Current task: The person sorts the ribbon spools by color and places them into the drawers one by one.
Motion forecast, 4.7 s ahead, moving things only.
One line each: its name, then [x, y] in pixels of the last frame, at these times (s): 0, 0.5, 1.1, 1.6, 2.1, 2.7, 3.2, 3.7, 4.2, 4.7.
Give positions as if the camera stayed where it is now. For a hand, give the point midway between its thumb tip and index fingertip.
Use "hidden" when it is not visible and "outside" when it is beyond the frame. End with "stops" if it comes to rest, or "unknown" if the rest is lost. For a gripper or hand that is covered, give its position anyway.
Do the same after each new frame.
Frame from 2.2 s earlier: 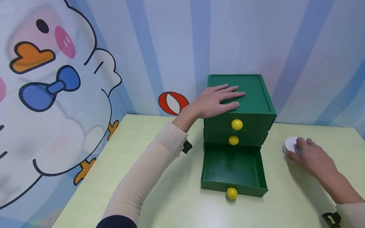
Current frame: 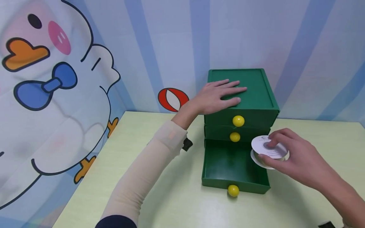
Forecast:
white ribbon spool: [269, 151] [250, 153] [235, 164] [234, 167] [232, 168] stops
right hand: [256, 151] [238, 155] [226, 168] [224, 169] [230, 168] [228, 171] [233, 172] [234, 171] [234, 187] [228, 196]

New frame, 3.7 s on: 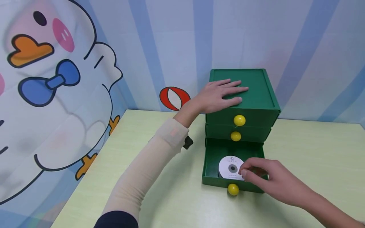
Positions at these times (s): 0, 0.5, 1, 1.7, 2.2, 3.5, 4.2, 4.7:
white ribbon spool: [233, 169] [233, 169] [233, 169] [233, 169] [233, 165] [233, 149] [232, 144] hidden
green drawer with yellow knob: [235, 167] [235, 167] [235, 167] [235, 167] [236, 164] [235, 154] [234, 149] [234, 146]
right hand: [234, 170] [234, 185] [228, 194] [225, 189] [226, 184] [225, 165] [225, 157] [224, 151]

